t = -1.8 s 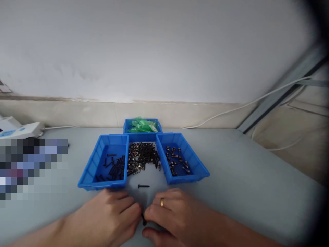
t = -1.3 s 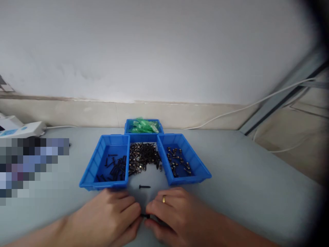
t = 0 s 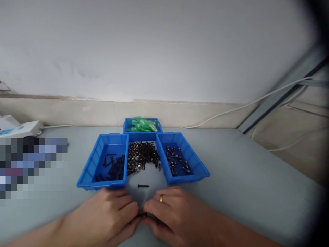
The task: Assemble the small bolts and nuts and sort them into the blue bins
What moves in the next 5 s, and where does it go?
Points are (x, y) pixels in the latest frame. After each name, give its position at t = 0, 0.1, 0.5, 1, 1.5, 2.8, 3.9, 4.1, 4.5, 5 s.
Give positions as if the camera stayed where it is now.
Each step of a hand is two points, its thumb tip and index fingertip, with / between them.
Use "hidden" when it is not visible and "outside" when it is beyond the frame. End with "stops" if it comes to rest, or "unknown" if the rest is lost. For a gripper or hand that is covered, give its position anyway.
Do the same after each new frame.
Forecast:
black screw: (143, 215) (143, 215) (143, 215) (143, 207) (143, 210) (144, 206) (146, 209) (146, 209) (146, 206) (145, 212)
left hand: (143, 215)/(133, 224) (143, 214)/(133, 224) (142, 215)/(133, 224) (141, 211)/(130, 224) (141, 212)/(131, 223) (139, 211)/(138, 218) (138, 213)/(150, 208) (136, 214)/(149, 211) (136, 211)/(146, 212) (142, 213)/(133, 225)
right hand: (146, 219)/(149, 220) (146, 220)/(150, 221) (147, 220)/(150, 220) (145, 213)/(149, 213) (150, 212)/(154, 218) (145, 212)/(151, 216) (148, 211)/(148, 215) (149, 213)/(148, 217) (145, 211)/(151, 217) (144, 216)/(154, 220)

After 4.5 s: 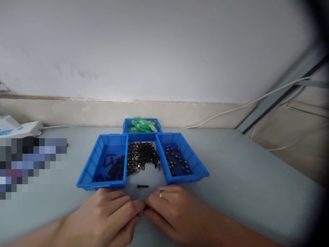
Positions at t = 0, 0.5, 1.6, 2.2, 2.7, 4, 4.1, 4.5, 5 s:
black screw: (146, 207) (145, 212) (144, 208) (145, 216) stops
left hand: (135, 211)/(145, 212) (141, 213)/(133, 225) (138, 210)/(133, 221) (142, 221)/(145, 222) (141, 218)/(145, 222) (141, 217)/(146, 221) stops
right hand: (145, 211)/(150, 217) (143, 216)/(154, 220) (147, 210)/(150, 214) (145, 217)/(153, 222) stops

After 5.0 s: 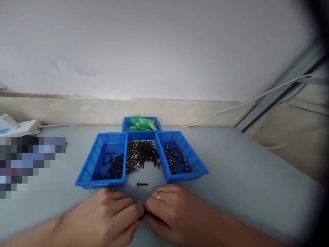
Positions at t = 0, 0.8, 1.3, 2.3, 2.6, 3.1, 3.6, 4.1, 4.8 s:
left hand: (141, 215)/(146, 217) (138, 216)/(142, 220) (139, 214)/(137, 222) (138, 214)/(134, 225) (139, 214)/(134, 226) (139, 213)/(133, 226) (139, 215)/(135, 225) (139, 215)/(136, 224) (139, 215)/(133, 226)

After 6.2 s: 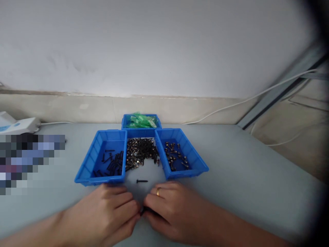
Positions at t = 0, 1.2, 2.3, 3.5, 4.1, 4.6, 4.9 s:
black screw: (142, 181) (142, 181) (142, 181) (142, 181) (140, 182) (139, 188) (140, 191)
left hand: (140, 210)/(132, 222) (140, 211)/(131, 224) (136, 210)/(129, 223) (131, 207)/(128, 221) (129, 204)/(120, 221) (116, 166)/(108, 176) (132, 208)/(126, 213)
right hand: (145, 214)/(152, 216) (144, 214)/(152, 216) (145, 215)/(149, 212) (146, 224)/(142, 222) (155, 199)/(143, 199) (145, 204)/(140, 202) (149, 201)/(148, 210)

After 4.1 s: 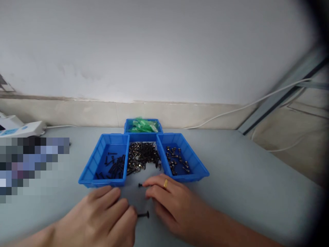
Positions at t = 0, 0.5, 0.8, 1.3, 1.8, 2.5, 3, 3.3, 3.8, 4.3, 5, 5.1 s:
black screw: (142, 185) (141, 191) (142, 194) (144, 200) (146, 206) (146, 207) (147, 203) (147, 202) (145, 207) (145, 203) (142, 200) (142, 199)
left hand: (132, 207)/(123, 223) (120, 169)/(112, 179) (135, 210)/(129, 216) (139, 213)/(130, 226) (139, 208)/(132, 219) (139, 212)/(136, 221) (137, 209)/(145, 211) (138, 209)/(141, 214) (139, 208)/(134, 216) (142, 207)/(133, 215) (139, 204)/(131, 214) (139, 204)/(131, 214)
right hand: (157, 203)/(145, 202) (147, 207)/(142, 206) (151, 205)/(149, 214) (150, 212)/(150, 224) (149, 210)/(149, 212) (152, 208)/(150, 214) (153, 204)/(148, 210) (149, 207)/(151, 212) (148, 210)/(151, 213) (148, 203)/(149, 209) (148, 214)/(148, 215) (147, 216)/(149, 216)

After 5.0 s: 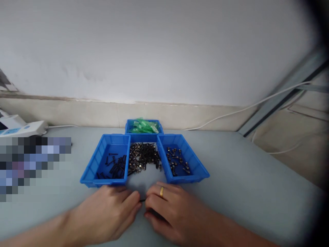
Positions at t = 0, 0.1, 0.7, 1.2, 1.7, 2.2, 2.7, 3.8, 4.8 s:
black screw: (143, 200) (143, 200) (143, 196) (139, 183) (116, 171) hidden hidden hidden hidden
left hand: (140, 204)/(132, 215) (140, 204)/(132, 214) (142, 210)/(130, 218) (143, 224)/(126, 231) (142, 227)/(128, 233) (144, 229)/(130, 234) (144, 230)/(127, 237) (144, 223)/(128, 234) (144, 220)/(132, 229)
right hand: (149, 215)/(149, 215) (148, 216)/(149, 216) (149, 209)/(146, 210) (152, 202)/(136, 187) (131, 195)/(113, 177) (128, 194)/(112, 178) (147, 184)/(132, 162) (143, 196)/(140, 197) (142, 198)/(139, 198)

